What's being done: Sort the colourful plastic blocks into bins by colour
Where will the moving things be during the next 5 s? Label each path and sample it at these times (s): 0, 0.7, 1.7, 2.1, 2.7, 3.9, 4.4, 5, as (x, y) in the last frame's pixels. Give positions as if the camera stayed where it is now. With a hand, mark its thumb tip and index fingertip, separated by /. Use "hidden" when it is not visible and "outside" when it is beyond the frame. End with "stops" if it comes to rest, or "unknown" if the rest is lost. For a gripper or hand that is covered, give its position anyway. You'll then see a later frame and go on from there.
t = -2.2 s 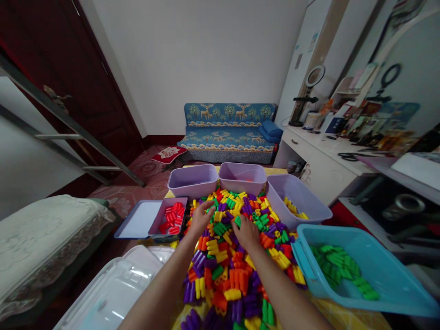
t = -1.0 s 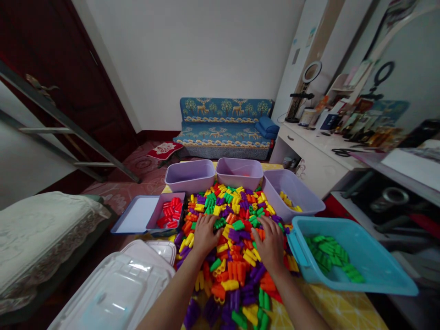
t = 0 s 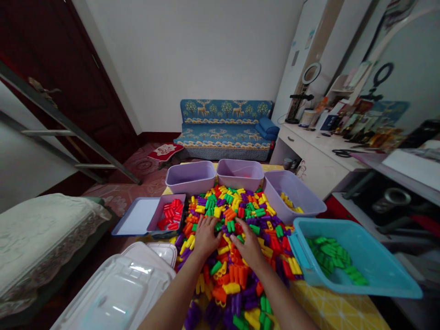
yellow plastic block: hidden hidden hidden (248, 240) (248, 240) (252, 228) (249, 230) (293, 201)
right hand: (235, 234)/(236, 219) (271, 271)/(279, 256) (244, 227)/(241, 215) (254, 229)/(250, 217) (245, 234)/(242, 230) (253, 229)/(253, 222) (250, 234)/(248, 221) (285, 199)/(287, 201)

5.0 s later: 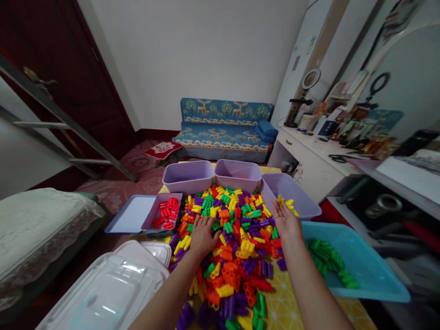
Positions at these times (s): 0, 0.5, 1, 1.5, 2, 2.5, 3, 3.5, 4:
right hand: (282, 202)/(284, 204) (260, 230)/(267, 219) (239, 219)/(245, 213) (257, 229)/(262, 225) (230, 232)/(235, 211) (234, 233)/(238, 219) (241, 227)/(245, 214) (229, 231)/(229, 217) (233, 235)/(231, 227)

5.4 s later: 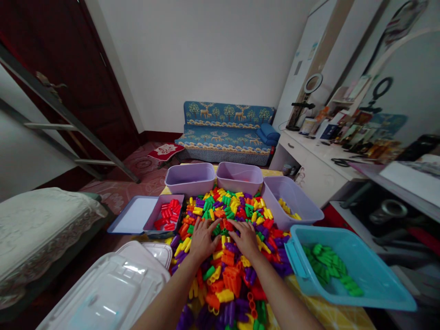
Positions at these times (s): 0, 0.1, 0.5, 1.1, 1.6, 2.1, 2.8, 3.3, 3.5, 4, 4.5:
red plastic block: (228, 225) (228, 225) (221, 229) (173, 209) hidden hidden hidden hidden hidden hidden hidden
yellow plastic block: hidden hidden hidden hidden hidden hidden hidden (231, 226) (232, 226) (266, 204) hidden
left hand: (219, 235)/(221, 218) (220, 235)/(220, 217) (217, 232)/(221, 225) (173, 213)/(176, 208) (200, 220)/(202, 215) (208, 230)/(213, 224) (209, 220)/(213, 216) (225, 235)/(231, 232) (221, 235)/(223, 221) stops
right hand: (230, 231)/(227, 220) (229, 231)/(225, 222) (226, 232)/(225, 222) (227, 234)/(225, 224) (227, 233)/(226, 224) (228, 233)/(227, 224) (231, 233)/(227, 222) (233, 227)/(232, 222) (234, 226)/(232, 222) (265, 206)/(265, 208) (272, 208)/(270, 207)

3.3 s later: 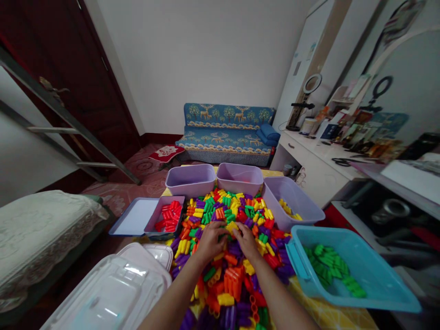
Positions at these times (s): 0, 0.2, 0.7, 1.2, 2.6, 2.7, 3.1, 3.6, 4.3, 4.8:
yellow plastic block: (232, 227) (232, 227) (266, 205) hidden hidden hidden hidden hidden hidden hidden
green plastic block: hidden hidden hidden hidden (236, 224) (236, 226) (245, 225) (303, 226) hidden hidden
left hand: (226, 236)/(231, 234) (221, 237)/(224, 223) (222, 238)/(224, 224) (221, 238)/(224, 225) (220, 238)/(221, 221) stops
right hand: (234, 228)/(232, 224) (235, 227)/(232, 223) (265, 207)/(265, 209) (273, 209)/(271, 208) (237, 227)/(234, 218) (238, 229)/(234, 220) (245, 226)/(248, 225) (299, 225)/(298, 228) (284, 227)/(281, 223) (248, 232)/(252, 224)

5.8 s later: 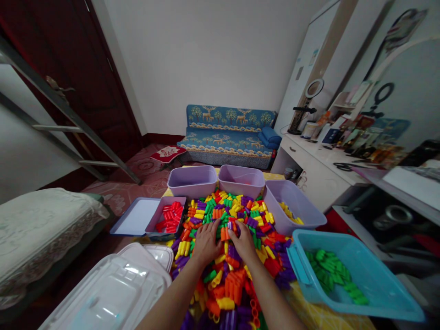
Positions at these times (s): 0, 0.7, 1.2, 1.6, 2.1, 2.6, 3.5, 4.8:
orange plastic block: (225, 234) (224, 220) hidden hidden hidden hidden hidden (249, 183)
left hand: (219, 241)/(221, 220) (219, 242)/(220, 221) (218, 243)/(221, 219) (218, 244)/(220, 219) (217, 244)/(221, 221) (217, 244)/(220, 225) (218, 244)/(222, 224) (225, 229)/(225, 220)
right hand: (231, 230)/(234, 221) (233, 232)/(231, 223) (232, 236)/(228, 234) (232, 227)/(230, 218) (230, 226)/(225, 220) (217, 219)/(213, 213) (227, 220)/(223, 216) (249, 200)/(249, 196)

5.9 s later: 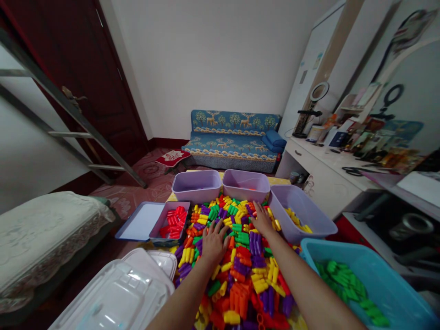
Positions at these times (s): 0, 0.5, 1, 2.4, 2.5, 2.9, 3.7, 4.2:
purple plastic block: hidden (249, 217) (233, 223) (231, 223) (231, 223) (228, 222) (197, 182) hidden
left hand: (229, 236)/(230, 228) (229, 236)/(230, 228) (229, 236)/(229, 227) (229, 237)/(228, 225) (229, 236)/(227, 222) (227, 237)/(235, 225) (201, 185)/(200, 180) (204, 188)/(195, 180)
right hand: (254, 217)/(252, 203) (250, 219)/(251, 214) (248, 222)/(250, 220) (241, 229)/(243, 221) (238, 233)/(240, 221) stops

